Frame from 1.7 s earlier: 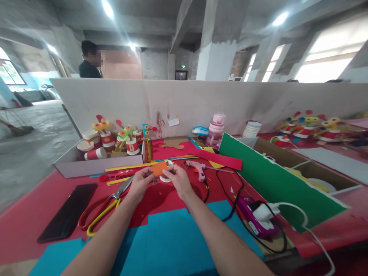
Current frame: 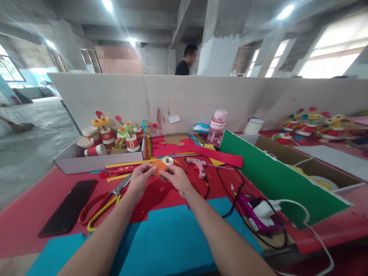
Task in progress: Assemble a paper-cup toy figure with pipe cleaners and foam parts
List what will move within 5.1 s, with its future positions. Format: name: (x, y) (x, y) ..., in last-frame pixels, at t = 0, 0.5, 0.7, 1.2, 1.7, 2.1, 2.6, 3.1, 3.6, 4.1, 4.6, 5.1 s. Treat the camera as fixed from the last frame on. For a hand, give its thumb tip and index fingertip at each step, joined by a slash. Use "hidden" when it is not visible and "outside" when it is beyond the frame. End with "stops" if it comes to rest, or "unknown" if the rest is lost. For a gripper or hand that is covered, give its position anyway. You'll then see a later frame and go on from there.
orange paper piece: (159, 166) (160, 167) (161, 168) (159, 166) (164, 169) (168, 163) (166, 166) (165, 166) (164, 167) (158, 170) (160, 172) (162, 178)
left hand: (157, 167)/(155, 170) (161, 172)/(156, 175) (163, 174)/(157, 177) (160, 169)/(155, 173) (165, 175)/(160, 179) (154, 165)/(155, 163) (156, 166)/(158, 165) (153, 164)/(155, 165) (151, 162)/(153, 159) (155, 166)/(154, 168) (159, 170)/(155, 171) (160, 176)/(157, 175)
right hand: (159, 171)/(160, 171) (165, 165)/(165, 166) (166, 164)/(166, 166) (164, 165)/(165, 167) (167, 164)/(167, 166) (170, 162)/(171, 165) (167, 164)/(168, 167) (166, 165)/(167, 167) (166, 165)/(167, 168) (161, 171)/(164, 172) (160, 171)/(161, 170) (161, 177)/(162, 172)

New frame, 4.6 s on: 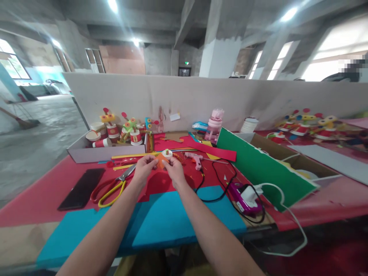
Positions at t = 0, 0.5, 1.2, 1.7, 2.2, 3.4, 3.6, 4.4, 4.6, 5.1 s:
orange paper piece: (161, 161) (163, 166) (163, 164) (162, 166) (162, 166) (163, 167) (163, 167) (161, 170) (164, 168) (165, 164)
left hand: (160, 159)/(156, 160) (161, 164)/(159, 164) (162, 163)/(159, 164) (162, 163)/(160, 165) (161, 163)/(160, 165) (161, 163)/(159, 165) (162, 165)/(159, 166) (160, 165)/(158, 165) (161, 165)/(159, 166) (163, 167)/(160, 168)
right hand: (161, 160)/(162, 160) (161, 165)/(163, 162) (161, 165)/(162, 163) (164, 162)/(164, 163) (163, 162)/(164, 163) (167, 162)/(166, 165) (167, 162)/(166, 166) (164, 164)/(164, 167) (165, 163)/(165, 164) (166, 163)/(167, 164)

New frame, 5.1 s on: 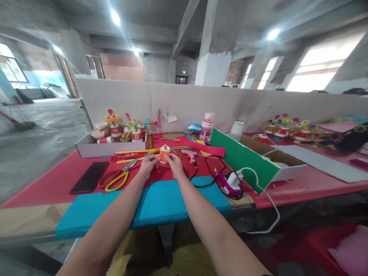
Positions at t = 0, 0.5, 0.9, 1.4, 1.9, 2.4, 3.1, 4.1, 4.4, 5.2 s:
left hand: (162, 158)/(159, 161) (160, 156)/(157, 159) (160, 160)/(158, 150) (161, 159)/(160, 156) (159, 157)/(156, 156) stops
right hand: (165, 155)/(165, 157) (162, 158)/(164, 162) (165, 155)/(167, 161) (163, 156)/(167, 162) (158, 162)/(160, 163) (163, 157)/(164, 160) (164, 157)/(167, 152) (163, 158)/(166, 160) (163, 157)/(167, 159) (166, 155)/(165, 156)

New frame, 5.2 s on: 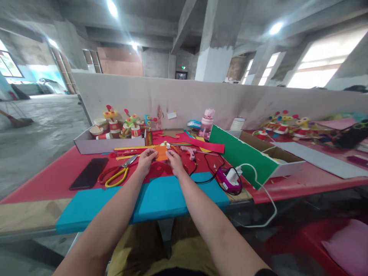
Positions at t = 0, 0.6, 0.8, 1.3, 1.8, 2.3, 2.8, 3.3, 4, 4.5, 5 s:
orange paper piece: (162, 153) (162, 152) (163, 153) (162, 152) (161, 151) (161, 156) (160, 155) (158, 158) (159, 158) (165, 154) (171, 150)
left hand: (159, 153)/(155, 153) (159, 154)/(156, 154) (159, 151)/(158, 154) (162, 155)/(157, 157) (161, 154)/(159, 156) (164, 157)/(160, 160) (162, 154)/(159, 155) (161, 153)/(158, 155) (160, 152)/(158, 157) (120, 174)/(119, 168) unknown
right hand: (166, 151)/(165, 152) (162, 154)/(162, 153) (162, 154)/(163, 154) (164, 153)/(165, 155) (161, 156)/(163, 158) (166, 151)/(167, 154) (163, 153)/(165, 156) (160, 157)/(163, 158) (161, 155)/(163, 158) (166, 150)/(168, 153) (170, 148)/(171, 151)

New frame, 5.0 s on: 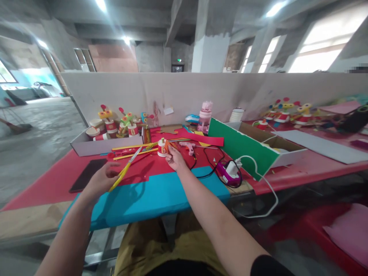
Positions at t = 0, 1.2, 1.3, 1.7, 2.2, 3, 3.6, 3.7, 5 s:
orange paper piece: (168, 147) (163, 146) (163, 146) (161, 148) (159, 149) (165, 146) (165, 146) (165, 146) (158, 153)
red and yellow scissors: hidden (152, 173) (153, 173) (150, 172) (151, 172) (134, 166) (132, 164) (131, 162) (124, 164)
right hand: (167, 145)/(168, 148) (163, 148)/(166, 149) (162, 149)/(165, 150) (161, 150)/(164, 150) (159, 152)/(162, 151) (163, 148)/(165, 148) (163, 148)/(165, 149) (163, 148)/(165, 149) (160, 151)/(163, 154)

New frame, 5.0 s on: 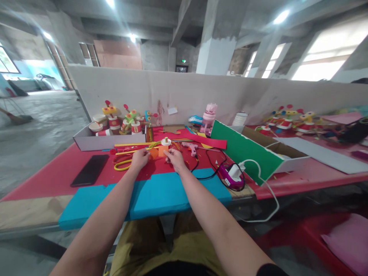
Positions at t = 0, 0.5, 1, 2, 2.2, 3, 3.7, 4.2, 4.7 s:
left hand: (150, 154)/(150, 157) (159, 153)/(159, 151) (158, 154)/(159, 152) (157, 152)/(158, 152) (158, 152)/(160, 153) (159, 154)/(154, 155) (160, 154)/(154, 155) (161, 157)/(158, 157) (159, 153)/(156, 155)

